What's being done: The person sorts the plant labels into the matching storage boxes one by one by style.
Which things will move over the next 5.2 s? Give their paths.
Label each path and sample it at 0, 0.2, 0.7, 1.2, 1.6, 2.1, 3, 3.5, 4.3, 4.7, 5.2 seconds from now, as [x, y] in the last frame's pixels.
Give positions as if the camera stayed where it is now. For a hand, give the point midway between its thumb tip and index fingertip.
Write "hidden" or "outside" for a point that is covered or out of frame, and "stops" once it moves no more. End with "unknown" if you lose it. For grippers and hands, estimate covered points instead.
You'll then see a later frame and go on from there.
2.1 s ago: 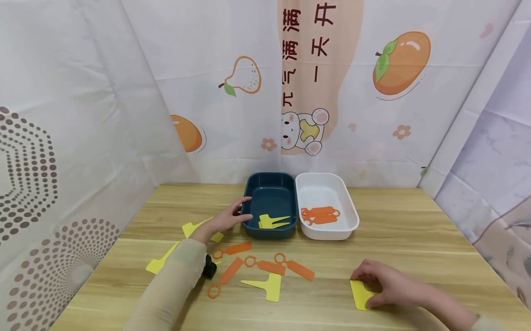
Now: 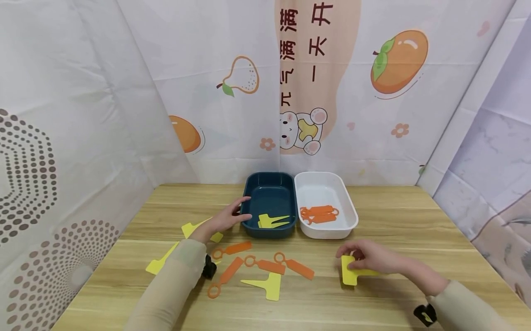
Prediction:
yellow T-shaped plant label: [354, 271] [347, 259] [317, 223] [292, 204] [275, 202] [266, 212] [268, 221] stops
right hand: [341, 266] [334, 254] [309, 220] [284, 200] [268, 196] [259, 205] [259, 208] [265, 198] [295, 247] [295, 267] [296, 267]

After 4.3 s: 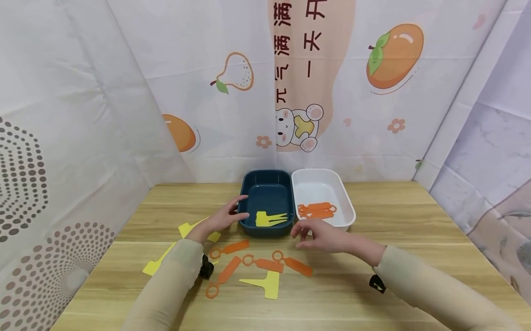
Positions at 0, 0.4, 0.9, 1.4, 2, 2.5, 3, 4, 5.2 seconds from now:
orange ring-topped plant label: [294, 264] [292, 263] [293, 260] [294, 263] [296, 259] [302, 239] [311, 208] stops
right hand: [293, 245] [293, 265] [295, 265] [298, 266] [302, 264] [310, 243] [319, 211] [323, 206] [317, 204]

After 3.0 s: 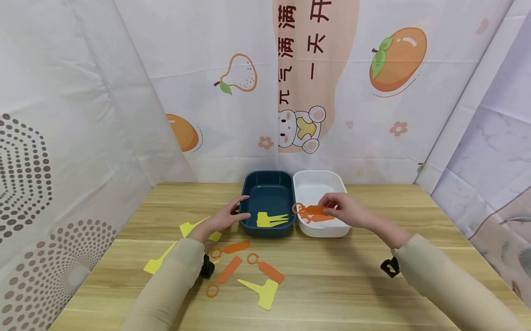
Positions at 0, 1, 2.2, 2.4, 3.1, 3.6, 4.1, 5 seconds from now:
right hand: [320, 212] [324, 208] [318, 205] [313, 202] [275, 242] [263, 268] [267, 271] [269, 269]

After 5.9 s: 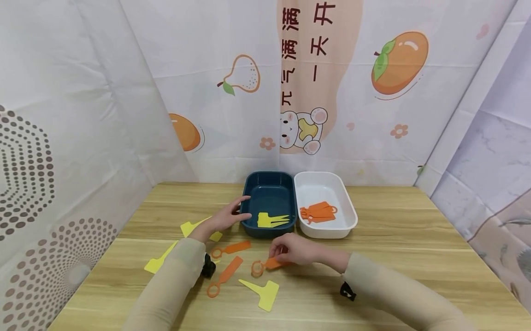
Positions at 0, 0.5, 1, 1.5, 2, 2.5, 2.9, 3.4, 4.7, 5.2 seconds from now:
orange ring-topped plant label: [272, 263] [286, 236] [307, 201] [318, 194] [317, 206] stops
right hand: [271, 262] [285, 236] [307, 201] [319, 194] [320, 205] [318, 208] [320, 191] [343, 198] [345, 213] [346, 213]

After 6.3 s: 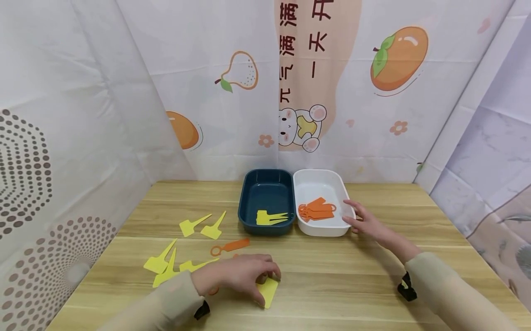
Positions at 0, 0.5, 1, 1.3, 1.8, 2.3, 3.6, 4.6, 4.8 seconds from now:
yellow T-shaped plant label: [266, 291] [267, 289] [267, 290] [267, 288] [268, 278] [271, 240] [272, 210] [271, 218] [271, 218]
left hand: [270, 296] [269, 296] [269, 295] [270, 288] [272, 277] [274, 237] [272, 204] [265, 204] [253, 210]

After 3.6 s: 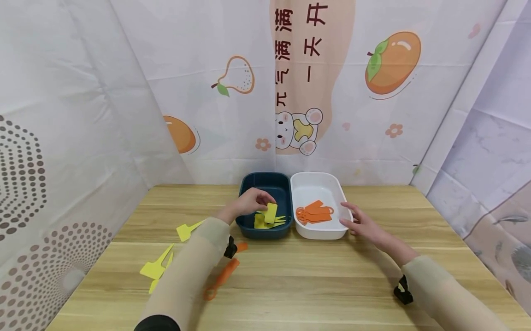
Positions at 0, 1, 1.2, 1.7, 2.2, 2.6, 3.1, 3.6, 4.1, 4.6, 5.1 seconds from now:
orange ring-topped plant label: [223, 277] [223, 277] [223, 277] [223, 277] [224, 276] [224, 276] [227, 273] [229, 273] [229, 272] [247, 256] [282, 221]
left hand: [269, 208] [262, 207] [250, 213] [230, 255] [230, 275] [230, 276] [229, 275] [229, 277] [231, 276] [247, 260] [285, 220]

